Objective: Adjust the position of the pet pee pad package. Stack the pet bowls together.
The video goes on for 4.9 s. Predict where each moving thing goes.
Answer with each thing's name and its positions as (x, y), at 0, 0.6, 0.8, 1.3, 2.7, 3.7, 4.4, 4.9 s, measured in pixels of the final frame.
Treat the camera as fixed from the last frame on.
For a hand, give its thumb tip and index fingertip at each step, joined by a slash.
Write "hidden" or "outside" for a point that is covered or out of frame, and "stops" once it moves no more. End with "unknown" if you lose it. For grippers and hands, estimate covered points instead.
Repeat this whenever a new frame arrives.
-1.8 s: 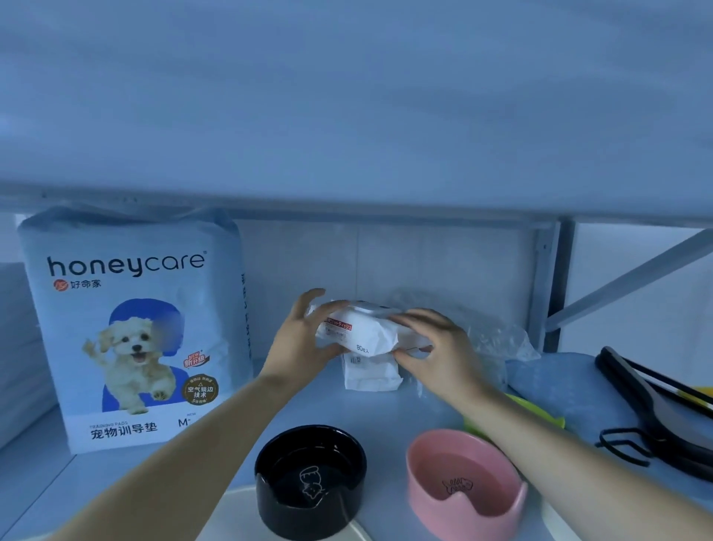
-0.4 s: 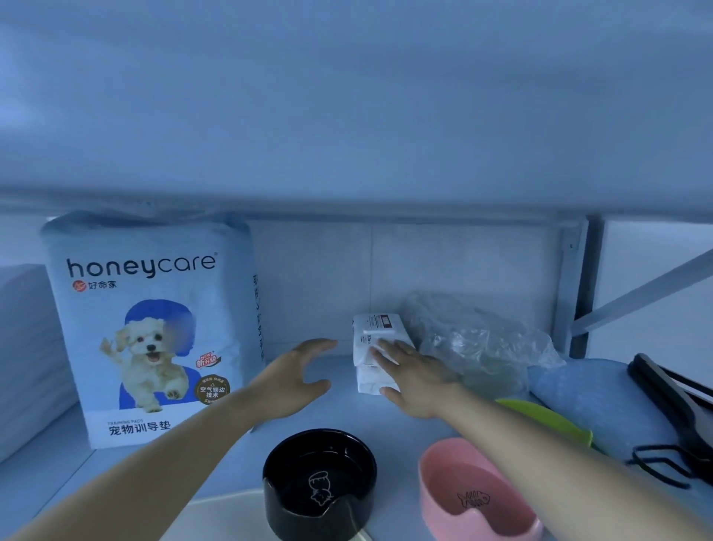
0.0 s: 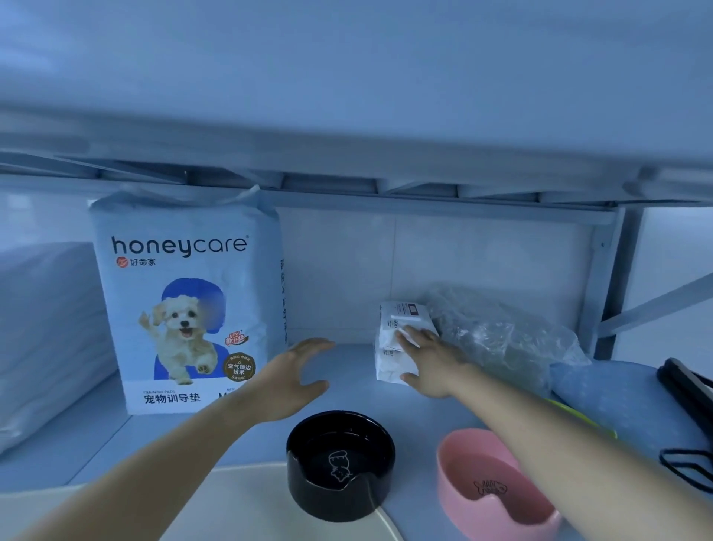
blue honeycare pee pad package: (192, 306) (192, 306) (192, 306) (197, 303) (306, 293) (307, 291) (313, 290) (313, 290)
left hand: (328, 378)/(337, 338) (213, 367)/(230, 334) (139, 358)/(136, 318) (136, 381)/(134, 326) (248, 408)/(271, 367) (250, 408)/(268, 373) (309, 419)/(323, 420) (307, 471)/(319, 464)
right hand: (402, 371)/(397, 329) (269, 354)/(281, 312) (225, 351)/(263, 301) (219, 354)/(270, 309) (302, 362)/(309, 347) (300, 351)/(306, 341) (345, 407)/(336, 409) (321, 445)/(340, 464)

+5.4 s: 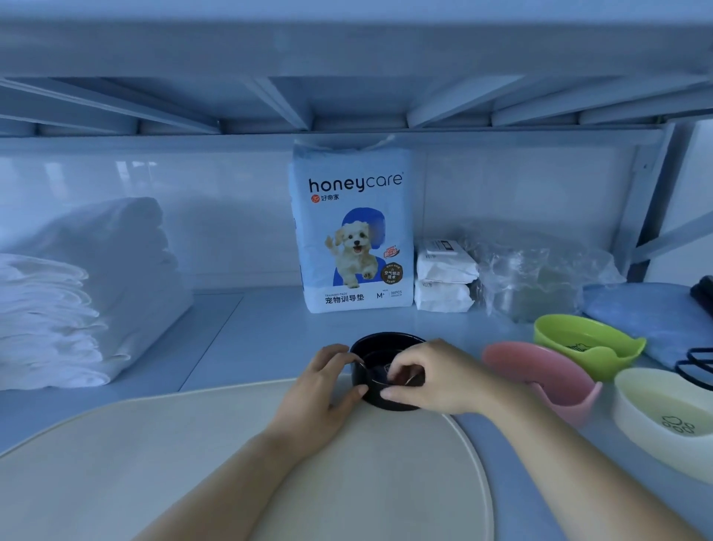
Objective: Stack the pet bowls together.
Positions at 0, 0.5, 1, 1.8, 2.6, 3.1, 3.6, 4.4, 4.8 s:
black pet bowl: (388, 369) (384, 358) (411, 342) (443, 343) (444, 340) (447, 339) (449, 339) (465, 346) (474, 346)
pink pet bowl: (544, 379) (544, 379) (544, 379) (544, 379) (535, 377) (535, 376) (540, 373) (608, 313) (605, 313)
left hand: (367, 387)/(364, 360) (360, 383)/(363, 345) (360, 392)/(366, 345) (435, 355)/(440, 312) (443, 365)/(444, 353) (459, 359)/(455, 353) (437, 360)/(449, 355) (456, 366)/(471, 362) (462, 369)/(484, 366)
right hand: (381, 392)/(390, 388) (392, 374)/(393, 370) (418, 354)/(419, 351) (476, 320)/(475, 302) (527, 408)/(532, 394) (527, 406)/(531, 386) (531, 399)/(545, 385) (617, 333)/(617, 322) (608, 334)/(610, 321)

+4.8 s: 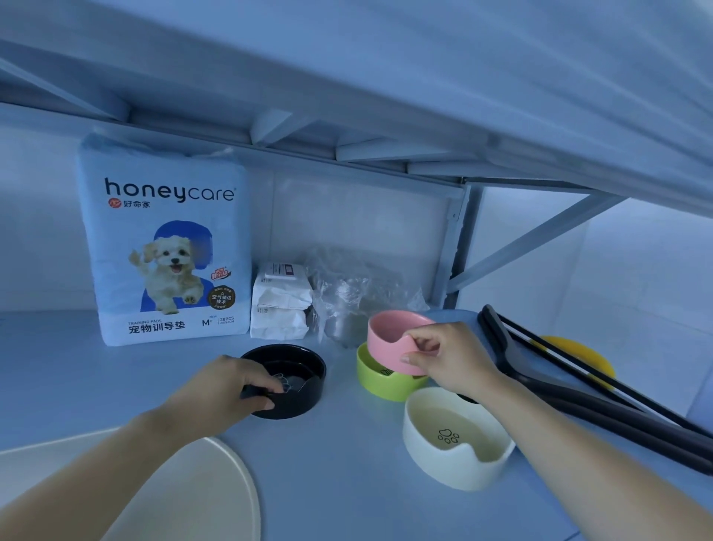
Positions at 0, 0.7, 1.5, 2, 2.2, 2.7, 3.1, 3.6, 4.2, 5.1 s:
black pet bowl: (283, 379) (319, 389) (319, 392) (322, 379) (324, 381) (331, 388) stops
pink pet bowl: (400, 340) (389, 345) (394, 352) (407, 357) stops
cream pet bowl: (457, 437) (457, 437) (457, 437) (457, 437) (457, 437) (457, 437) (457, 437) (452, 441) (426, 451) (423, 442)
left hand: (271, 406)/(286, 402) (309, 415)/(319, 385) (310, 413)/(312, 403) (315, 396)/(316, 391) (315, 401)/(318, 395) (322, 411)/(325, 404) (322, 407)/(321, 400) (317, 407)/(319, 399) (315, 406)/(321, 386) (318, 401)/(316, 383)
right hand: (402, 359)/(404, 348) (391, 361)/(395, 351) (404, 363)/(404, 355) (427, 400)/(420, 378) (430, 412)/(423, 396) (476, 410)/(466, 402) (483, 416)/(473, 412) (459, 464)/(463, 471) (434, 483)/(431, 478) (429, 474)/(421, 460)

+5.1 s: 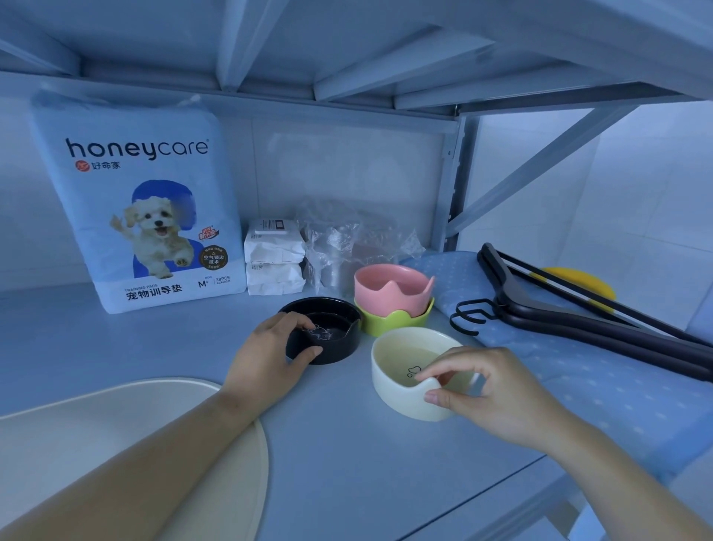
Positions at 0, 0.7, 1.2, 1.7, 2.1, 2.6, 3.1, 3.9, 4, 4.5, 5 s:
black pet bowl: (321, 329) (315, 330) (317, 329) (308, 334) (308, 334) (308, 334) (308, 343) (320, 344) stops
pink pet bowl: (393, 289) (393, 289) (393, 289) (393, 289) (393, 289) (393, 289) (393, 289) (393, 289) (393, 289) (380, 284) (375, 284)
cream pet bowl: (420, 373) (418, 373) (406, 337) (330, 266) (314, 281) (306, 297) (313, 304) (320, 304) stops
left hand: (316, 345)/(313, 329) (321, 344)/(317, 336) (325, 346)/(311, 310) (282, 267)/(281, 245) (299, 290)/(277, 254) (298, 330)/(271, 271) (306, 347)/(273, 279) (309, 346)/(273, 284) (307, 346)/(272, 284) (308, 343)/(281, 279) (308, 341)/(272, 279)
right hand: (424, 399)/(415, 386) (418, 401)/(411, 384) (419, 360)/(420, 353) (348, 279)/(346, 271) (323, 287)/(323, 282) (310, 304)/(312, 297) (318, 318)/(318, 312) (353, 280)/(356, 263) (372, 281)/(371, 260) (382, 305)/(377, 268) (373, 275)/(373, 251)

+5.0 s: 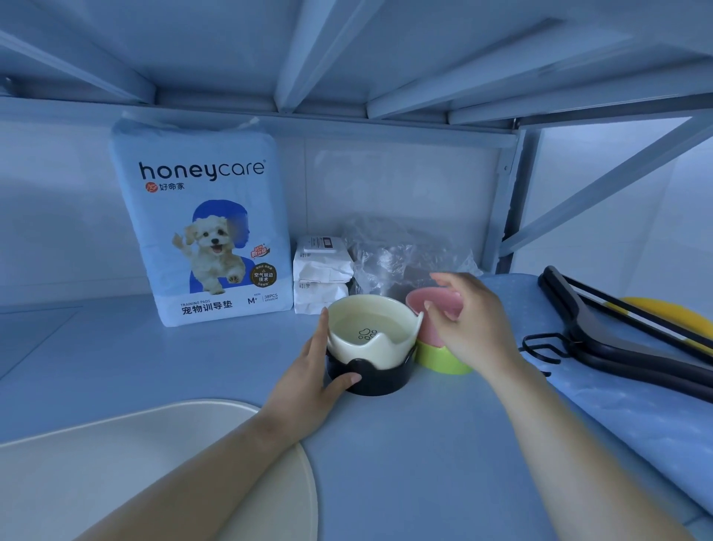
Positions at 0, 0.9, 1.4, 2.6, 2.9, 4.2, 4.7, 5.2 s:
clear plastic bag: (408, 254) (389, 262) (390, 257) (397, 257) (393, 254) (390, 260) (404, 258) (404, 258)
left hand: (358, 370)/(324, 303) (353, 345)/(328, 301) (298, 290)/(297, 288) (318, 249)/(319, 241) (358, 255)/(360, 239) (341, 254)/(356, 234) (216, 275)/(225, 247) (172, 295)/(153, 251)
right hand: (430, 302)/(430, 276) (388, 262)/(386, 247) (396, 261)/(390, 248) (407, 259)/(401, 249) (395, 261)/(397, 253) (407, 258)/(408, 243) (319, 262)/(316, 246) (336, 249)/(334, 241)

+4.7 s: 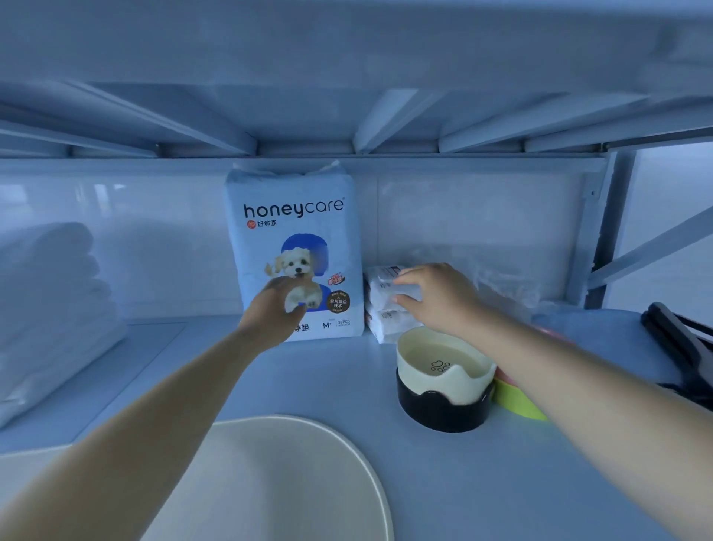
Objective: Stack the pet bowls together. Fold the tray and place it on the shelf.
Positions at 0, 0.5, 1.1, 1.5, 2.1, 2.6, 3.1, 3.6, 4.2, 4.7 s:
beige oval tray mat: (217, 485) (217, 485) (217, 485) (217, 485) (217, 485) outside outside outside outside outside
left hand: (300, 301)/(308, 276) (262, 317)/(250, 278) (268, 325)/(262, 298) (263, 324)/(256, 294) (195, 455)/(207, 421) (175, 479)/(192, 428) (117, 533)/(162, 485) outside outside outside
right hand: (394, 292)/(391, 276) (410, 280)/(407, 271) (375, 286)/(373, 280) (359, 290)/(356, 282) (269, 435)/(267, 415) (281, 459)/(270, 431) outside/(206, 508) outside outside outside

